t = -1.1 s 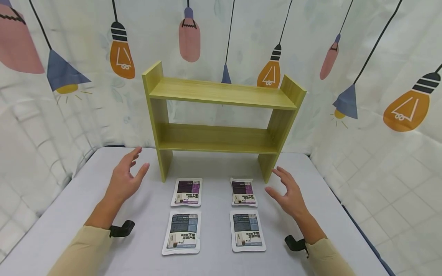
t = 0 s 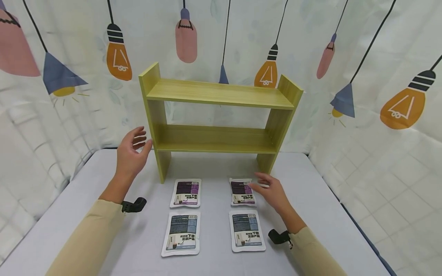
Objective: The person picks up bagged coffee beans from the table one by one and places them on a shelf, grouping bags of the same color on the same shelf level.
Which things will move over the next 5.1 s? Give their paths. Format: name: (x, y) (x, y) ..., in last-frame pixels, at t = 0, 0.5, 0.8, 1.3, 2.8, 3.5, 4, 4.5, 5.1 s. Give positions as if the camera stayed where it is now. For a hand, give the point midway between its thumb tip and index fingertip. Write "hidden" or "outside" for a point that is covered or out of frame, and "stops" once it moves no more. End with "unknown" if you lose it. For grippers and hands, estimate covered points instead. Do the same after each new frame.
right hand: (246, 181) (242, 182) (240, 183) (237, 189) stops

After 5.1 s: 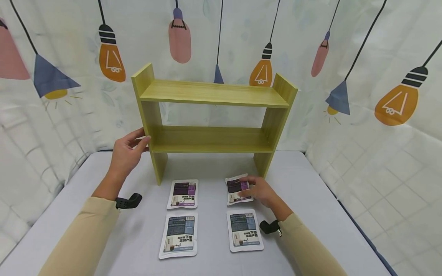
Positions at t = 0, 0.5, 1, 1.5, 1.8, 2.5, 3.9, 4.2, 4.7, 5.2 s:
purple and white coffee bag: (239, 190) (239, 188) (241, 187) (243, 186) (243, 186) (246, 182) (252, 167) (254, 163) (257, 153) (258, 143)
right hand: (232, 190) (233, 187) (235, 186) (236, 185) (237, 184) (240, 181) (246, 165) (248, 160) (252, 151) (253, 140)

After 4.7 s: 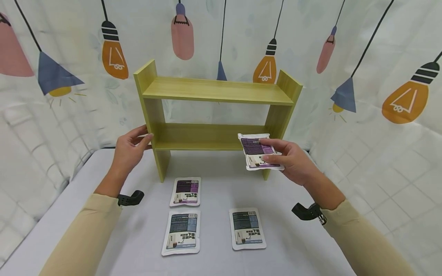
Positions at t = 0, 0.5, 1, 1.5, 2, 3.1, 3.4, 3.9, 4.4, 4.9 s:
purple and white coffee bag: (260, 152) (261, 141) (262, 130) (262, 121) (263, 113) (259, 102) (258, 101) (257, 99) (256, 97) (255, 95)
right hand: (255, 149) (256, 138) (258, 126) (259, 117) (259, 108) (256, 98) (256, 100) (256, 98) stops

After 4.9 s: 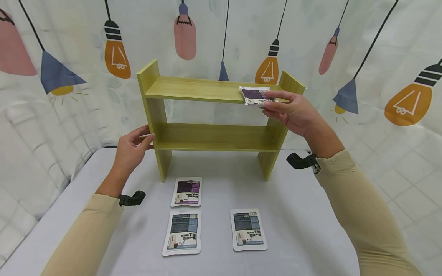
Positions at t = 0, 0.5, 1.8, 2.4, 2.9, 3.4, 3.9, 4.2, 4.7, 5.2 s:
right hand: (258, 96) (258, 95) (257, 93) (257, 93) (256, 92) (256, 92) (255, 93) (256, 92) (257, 99) (254, 108)

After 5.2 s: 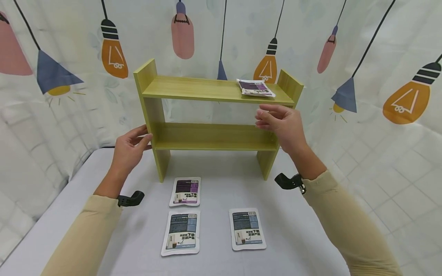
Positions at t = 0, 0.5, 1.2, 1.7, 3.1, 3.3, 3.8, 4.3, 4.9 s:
right hand: (252, 107) (246, 120) (236, 143) (226, 158) (199, 176) (195, 178) (186, 183) (184, 185) (182, 188)

